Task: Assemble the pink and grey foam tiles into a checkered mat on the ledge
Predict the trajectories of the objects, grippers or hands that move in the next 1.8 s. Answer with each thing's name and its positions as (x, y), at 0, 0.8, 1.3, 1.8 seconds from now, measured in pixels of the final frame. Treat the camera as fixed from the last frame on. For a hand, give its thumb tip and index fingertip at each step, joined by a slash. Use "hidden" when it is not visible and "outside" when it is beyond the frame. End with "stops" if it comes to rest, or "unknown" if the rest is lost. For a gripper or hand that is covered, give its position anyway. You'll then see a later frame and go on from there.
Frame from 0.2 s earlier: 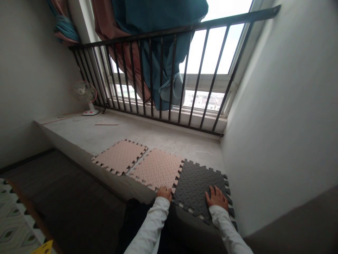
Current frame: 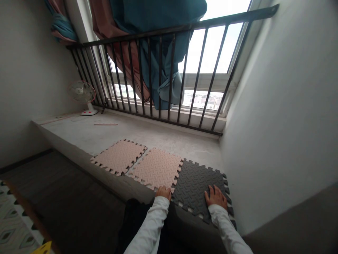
left hand: (169, 193)/(170, 192) (174, 197)/(173, 189) (178, 197)/(176, 186) (178, 199)/(175, 187)

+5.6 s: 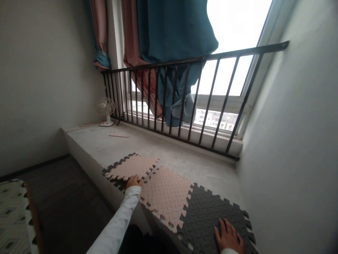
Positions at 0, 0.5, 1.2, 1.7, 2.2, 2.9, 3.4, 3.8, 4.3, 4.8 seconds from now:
pink foam tile: (132, 169) (217, 198) (217, 186) (217, 180) stops
grey foam tile: (120, 176) (120, 176) (120, 176) (120, 176) (120, 176) (120, 176) (120, 176) (131, 170) (152, 159) (181, 163)
left hand: (140, 179)/(139, 180) (200, 226)/(194, 207) (176, 222)/(169, 206) (176, 224)/(169, 207) (176, 223)/(169, 207) (177, 223)/(170, 207) (179, 224)/(171, 206) (127, 191)/(127, 190) (160, 168)/(159, 165) (192, 179)/(192, 176)
right hand: (216, 229)/(218, 220) (233, 237)/(239, 229) (207, 198)/(216, 196) (207, 190)/(215, 189) (196, 188)/(201, 183) (207, 189)/(215, 185) (217, 196)/(226, 195) (214, 195)/(222, 193) stops

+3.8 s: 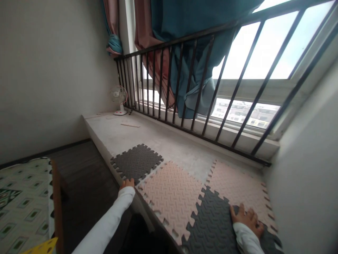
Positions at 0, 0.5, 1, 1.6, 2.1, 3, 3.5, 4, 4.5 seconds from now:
grey foam tile: (137, 162) (159, 153) (192, 161) stops
left hand: (131, 184)/(132, 182) (168, 164)/(167, 160) (205, 181)/(204, 177) (207, 186)/(206, 180) (204, 185)/(207, 181) (194, 181)/(192, 173) (182, 172)/(180, 167) (179, 182)/(175, 172) unknown
right hand: (231, 205)/(242, 204) (230, 206)/(241, 205) (230, 207)/(242, 205) (231, 207)/(242, 205) (231, 207)/(242, 205) (230, 208)/(242, 206) (230, 207)/(242, 206) (230, 207)/(242, 206) (213, 187)/(219, 181)

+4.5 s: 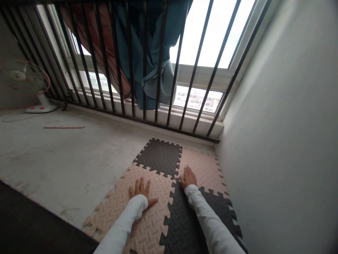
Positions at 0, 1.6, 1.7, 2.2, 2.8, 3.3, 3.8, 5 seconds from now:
pink foam tile: (135, 207) (135, 207) (135, 207) (135, 207) (130, 217) (128, 239) (126, 233) (133, 221)
grey foam tile: (196, 222) (196, 222) (196, 222) (196, 222) (204, 239) (206, 251) (203, 245) (199, 229)
grey foam tile: (159, 157) (159, 157) (159, 157) (159, 157) (159, 157) (159, 160) (159, 162) (157, 166)
right hand: (182, 177)/(186, 169) (173, 150)/(179, 148) (173, 149)/(179, 146) (194, 160)/(191, 164) outside outside outside (217, 234)/(220, 223)

